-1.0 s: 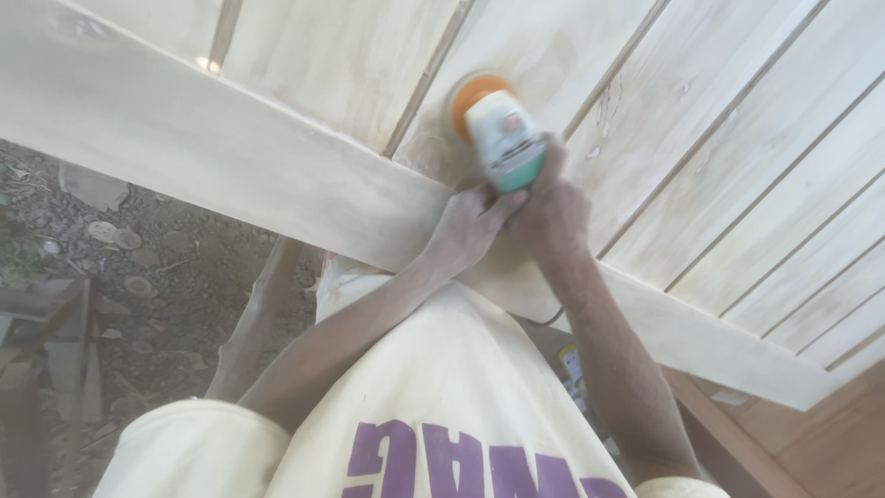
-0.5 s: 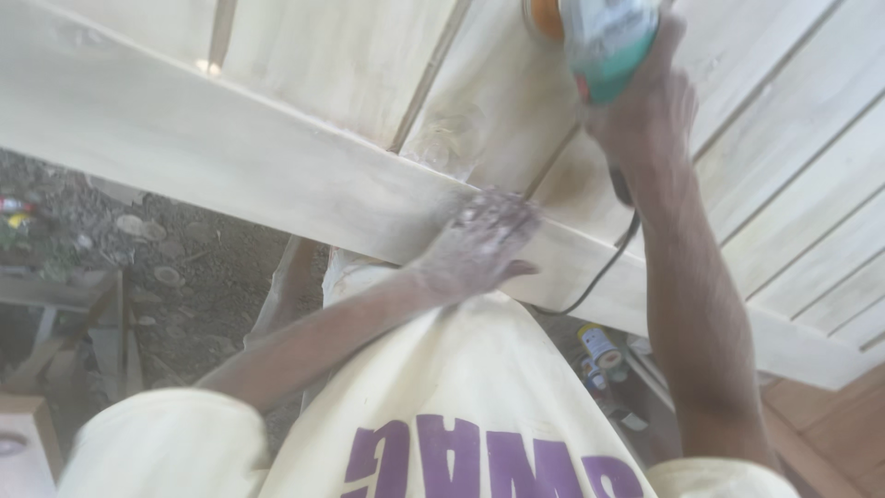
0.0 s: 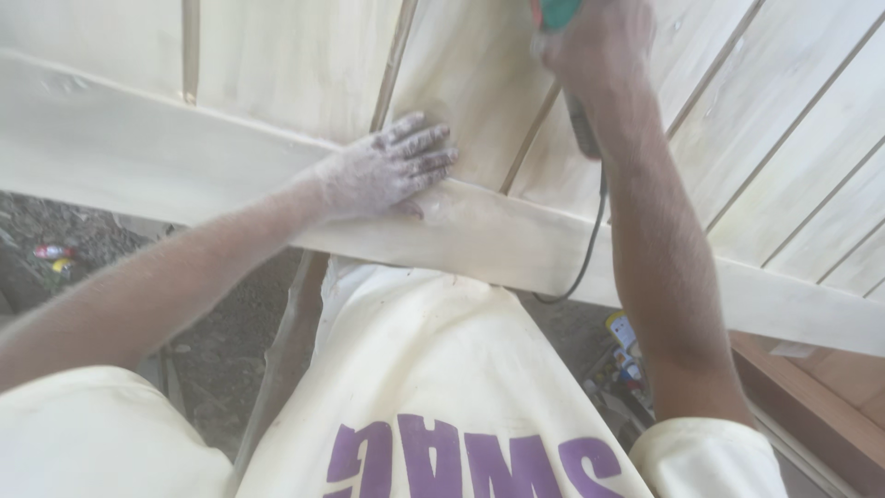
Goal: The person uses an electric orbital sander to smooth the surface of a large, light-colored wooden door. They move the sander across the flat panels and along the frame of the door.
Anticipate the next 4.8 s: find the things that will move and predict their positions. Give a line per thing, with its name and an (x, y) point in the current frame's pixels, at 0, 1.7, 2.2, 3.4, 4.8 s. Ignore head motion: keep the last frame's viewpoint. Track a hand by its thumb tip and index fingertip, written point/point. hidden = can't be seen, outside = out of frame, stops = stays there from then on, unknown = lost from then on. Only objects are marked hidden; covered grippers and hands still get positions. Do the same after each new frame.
green and silver electric sander with orange disc: (560, 17) hidden (468, 59) outside outside
left hand: (419, 220)/(454, 168) (441, 65)/outside (491, 93)/(486, 97) outside outside

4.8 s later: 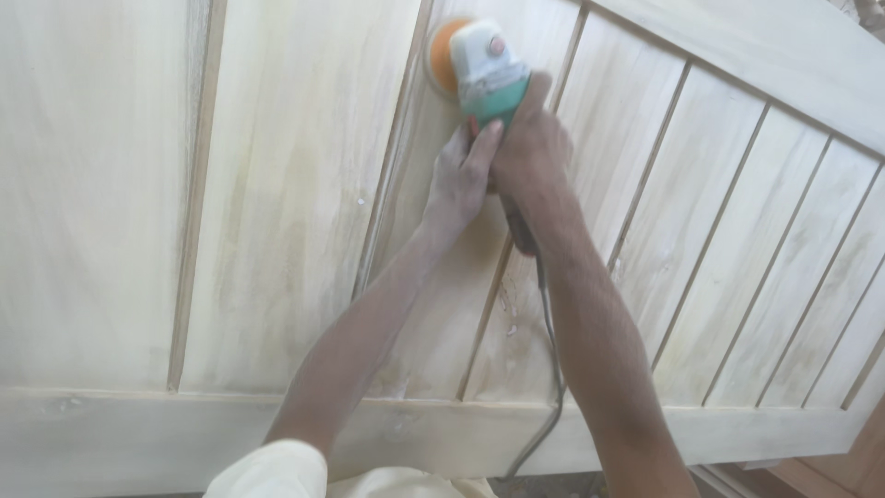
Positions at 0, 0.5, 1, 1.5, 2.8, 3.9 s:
green and silver electric sander with orange disc: (489, 80) (543, 109) (451, 305) (415, 431) (233, 398) (221, 393)
left hand: (496, 126)/(497, 124) (547, 155)/(529, 146) (468, 356)/(462, 325) (445, 472)/(433, 430) (239, 453)/(266, 414) (216, 448)/(252, 396)
right hand: (478, 118)/(532, 84) (517, 145)/(577, 117) (454, 344)/(492, 300) (437, 469)/(459, 420) (251, 444)/(268, 385) (244, 434)/(266, 376)

